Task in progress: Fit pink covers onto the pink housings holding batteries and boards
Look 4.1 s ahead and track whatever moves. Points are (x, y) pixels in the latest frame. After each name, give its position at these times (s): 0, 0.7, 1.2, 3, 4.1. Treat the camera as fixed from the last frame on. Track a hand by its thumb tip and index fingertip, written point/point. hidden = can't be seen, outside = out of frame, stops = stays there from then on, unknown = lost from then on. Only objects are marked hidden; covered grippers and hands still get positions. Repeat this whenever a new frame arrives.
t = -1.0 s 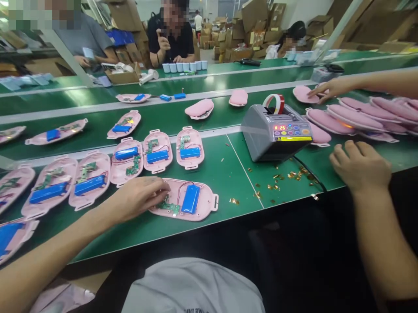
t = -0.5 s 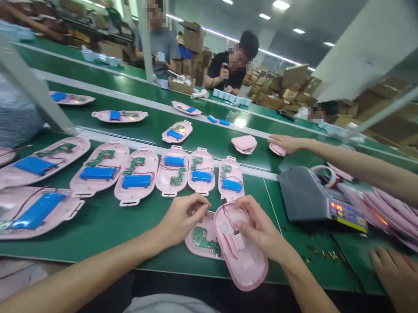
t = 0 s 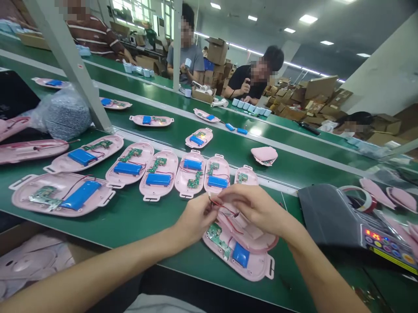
pink cover with red wires: (245, 224) (239, 219) (255, 215) (235, 204) (231, 207)
left hand: (219, 206)/(221, 206) (222, 205)/(215, 200) (227, 223)/(228, 191) (233, 201)/(225, 205) (221, 204)/(227, 197)
right hand: (239, 201)/(219, 197) (238, 202)/(238, 199) (239, 198)/(235, 198) (390, 272)/(366, 271) (233, 191)/(230, 191)

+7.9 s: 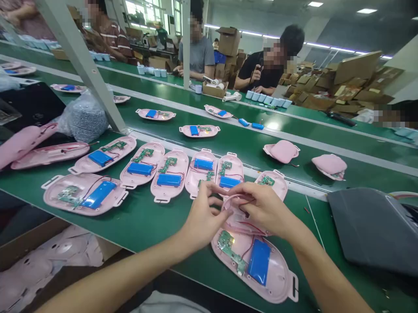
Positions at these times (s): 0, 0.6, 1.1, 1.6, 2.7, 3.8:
pink housing with battery and board: (251, 260) (251, 260) (251, 260) (251, 260) (251, 260) (261, 251)
pink cover with red wires: (247, 215) (243, 212) hidden hidden (240, 210) (251, 245)
left hand: (231, 211)/(225, 194) (234, 208)/(234, 206) unknown
right hand: (239, 199)/(226, 194) (241, 202)/(233, 198) outside outside (237, 203)/(237, 208) unknown

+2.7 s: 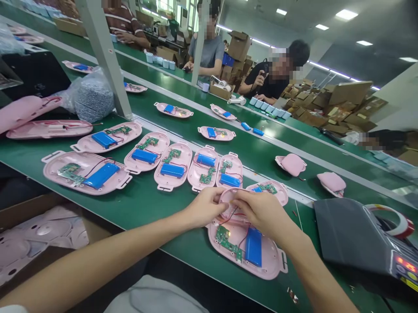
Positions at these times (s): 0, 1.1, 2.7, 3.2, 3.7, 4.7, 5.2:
pink housing with battery and board: (246, 246) (255, 244) (278, 160) stops
pink cover with red wires: (236, 207) (248, 239) (280, 154) stops
pink housing with battery and board: (216, 133) (216, 133) (223, 240) (229, 243) (232, 252) (238, 254) (238, 254)
pink cover with red wires: hidden hidden hidden hidden (306, 300) (243, 220) (245, 218)
left hand: (230, 207)/(236, 205) (225, 255)/(239, 225) (233, 246)/(226, 216) (245, 244)/(233, 245) (234, 226)/(233, 229) (229, 209)/(224, 196) unknown

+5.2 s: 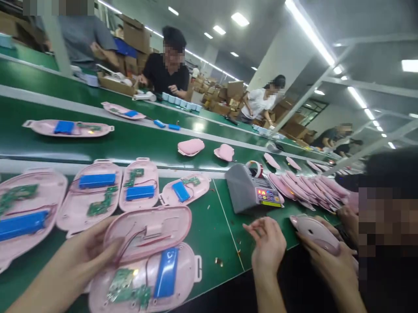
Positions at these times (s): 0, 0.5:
right hand: (262, 213)/(257, 219) (273, 220)/(274, 224)

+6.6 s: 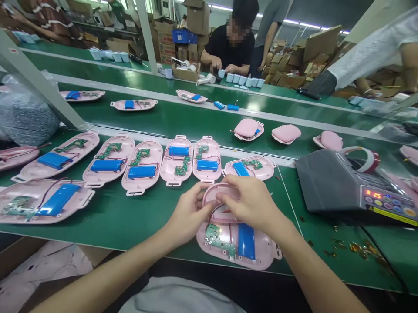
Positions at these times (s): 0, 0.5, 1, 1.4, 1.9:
right hand: (220, 195)/(226, 195) (394, 230)/(365, 231) (389, 236)/(374, 237) (227, 195)/(226, 204) (221, 196)/(216, 204)

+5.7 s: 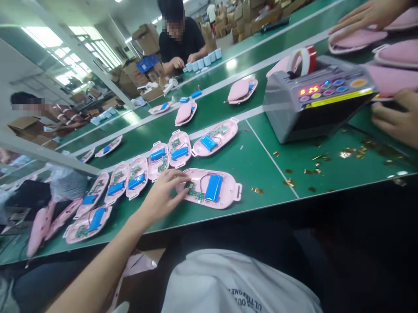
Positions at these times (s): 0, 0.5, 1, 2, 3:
pink housing with battery and board: (208, 189) (193, 183) (180, 170) (189, 191) (189, 191)
pink cover with red wires: hidden (277, 258) (236, 221) (177, 168) (177, 170)
left hand: (187, 188)/(192, 180) (191, 177)/(193, 180) (181, 177)/(188, 178) (167, 172)/(158, 164) (169, 174)/(171, 172)

